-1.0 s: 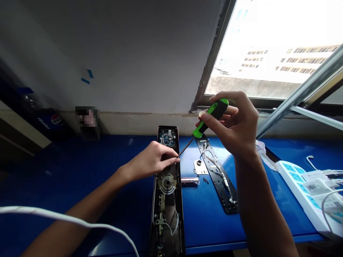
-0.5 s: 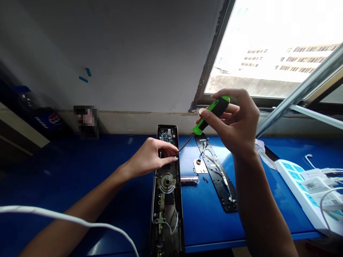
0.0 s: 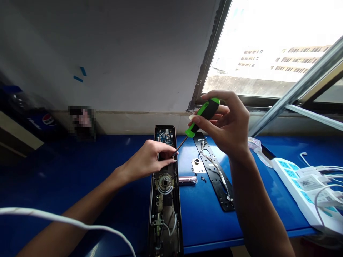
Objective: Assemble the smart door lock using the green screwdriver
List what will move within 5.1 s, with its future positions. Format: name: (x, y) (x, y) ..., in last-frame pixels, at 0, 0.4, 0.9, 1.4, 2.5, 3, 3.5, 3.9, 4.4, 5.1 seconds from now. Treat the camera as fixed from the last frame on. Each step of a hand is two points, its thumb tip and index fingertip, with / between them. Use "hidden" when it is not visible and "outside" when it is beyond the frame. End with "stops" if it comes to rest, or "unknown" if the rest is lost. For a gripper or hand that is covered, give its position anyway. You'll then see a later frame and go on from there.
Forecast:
green and black screwdriver: (199, 123) (197, 124) (189, 124) (183, 121) (181, 125) (182, 128) (183, 127) (183, 127) (185, 131) (183, 130)
left hand: (176, 162)/(180, 155) (175, 164)/(179, 160) (174, 160)/(179, 155) (172, 159)/(171, 141) (171, 160)/(172, 147) stops
right hand: (191, 120)/(201, 101) (189, 125)/(197, 100) (182, 135)/(187, 92) (180, 130)/(180, 102) (173, 136)/(173, 110) (177, 132)/(174, 111) (191, 121)/(177, 105) (191, 122)/(178, 104) (180, 132)/(178, 117) (182, 131)/(177, 114)

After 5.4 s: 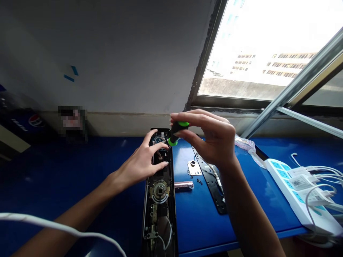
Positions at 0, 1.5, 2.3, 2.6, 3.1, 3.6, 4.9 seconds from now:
green and black screwdriver: (177, 133) (197, 122) (187, 144) (186, 139) (187, 124) (187, 124) (182, 128)
left hand: (167, 164)/(168, 150) (171, 166)/(170, 142) (181, 173)/(183, 168) (176, 165)/(180, 161) (161, 171)/(164, 165) (162, 163)/(159, 163) (163, 163)/(167, 160)
right hand: (179, 133)/(170, 116) (191, 132)/(196, 102) (187, 146)/(180, 137) (184, 143)/(179, 131) (181, 127)/(193, 101) (181, 124)/(194, 99) (170, 134)/(186, 100)

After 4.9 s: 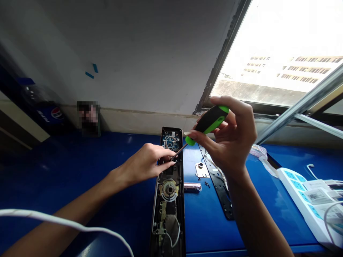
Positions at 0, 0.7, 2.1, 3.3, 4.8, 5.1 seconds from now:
green and black screwdriver: (203, 128) (182, 130) (171, 143) (171, 143) (169, 144) (168, 146)
left hand: (174, 162)/(178, 159) (163, 163)/(161, 156) (162, 166)/(162, 159) (163, 170)/(164, 160) stops
right hand: (189, 134)/(210, 101) (177, 142)/(185, 107) (170, 150)/(168, 126) (183, 137)/(168, 121) (173, 146)/(161, 121) (169, 151)/(161, 127)

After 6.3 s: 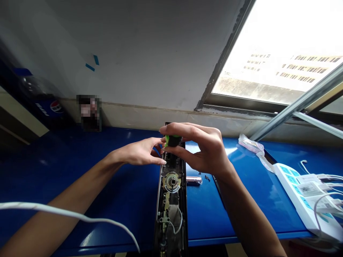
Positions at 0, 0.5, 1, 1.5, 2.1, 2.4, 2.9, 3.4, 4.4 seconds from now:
green and black screwdriver: (172, 140) (179, 129) (209, 142) (202, 142) (202, 141) (202, 139) (213, 132) (216, 133) (203, 137)
right hand: (168, 150)/(161, 132) (176, 134)/(172, 114) (204, 142)/(202, 131) (200, 142)/(196, 133) (200, 140)/(197, 132) (199, 140)/(198, 131) (210, 130)/(212, 121) (213, 131)/(214, 123) (200, 135)/(199, 128)

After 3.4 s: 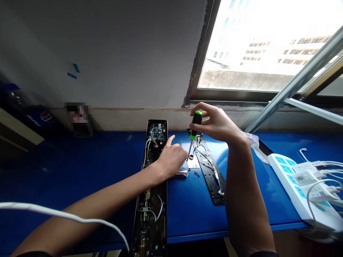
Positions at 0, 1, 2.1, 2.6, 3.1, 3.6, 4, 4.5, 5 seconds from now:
green and black screwdriver: (195, 128) (182, 134) (177, 117) (174, 116) (167, 120) (164, 122) (161, 123) (150, 125) (150, 124)
left hand: (182, 160)/(178, 165) (176, 160)/(178, 161) (155, 158)/(155, 155) (154, 158)/(151, 157) (155, 160)/(151, 159) (154, 161)/(151, 160) (155, 163)/(152, 161) (155, 165)/(151, 166) (147, 160)/(150, 148)
right hand: (192, 126)/(193, 118) (180, 132)/(179, 125) (175, 108)/(183, 96) (172, 108)/(182, 96) (165, 114)/(171, 100) (160, 118)/(164, 102) (157, 121)/(158, 100) (152, 130)/(144, 98) (148, 137)/(142, 98)

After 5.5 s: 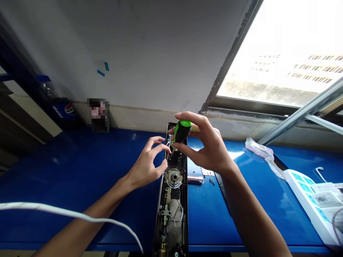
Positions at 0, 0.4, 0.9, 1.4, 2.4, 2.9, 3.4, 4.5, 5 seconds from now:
green and black screwdriver: (181, 135) (178, 138) (179, 143) (181, 144) (182, 145) (180, 143) stops
left hand: (165, 160)/(170, 154) (166, 158)/(169, 151) (168, 155)/(169, 150) (169, 156)/(168, 150) (170, 155)/(168, 148) (171, 153)/(168, 149) (170, 153)/(169, 149) (167, 153)/(167, 149) (167, 152)/(167, 147)
right hand: (176, 146)/(176, 116) (180, 141)/(170, 115) (182, 142)/(177, 125) (183, 145)/(176, 128) (178, 149)/(177, 130) (184, 141)/(175, 123) (188, 139)/(173, 123) (177, 150)/(165, 131) (176, 148)/(170, 129)

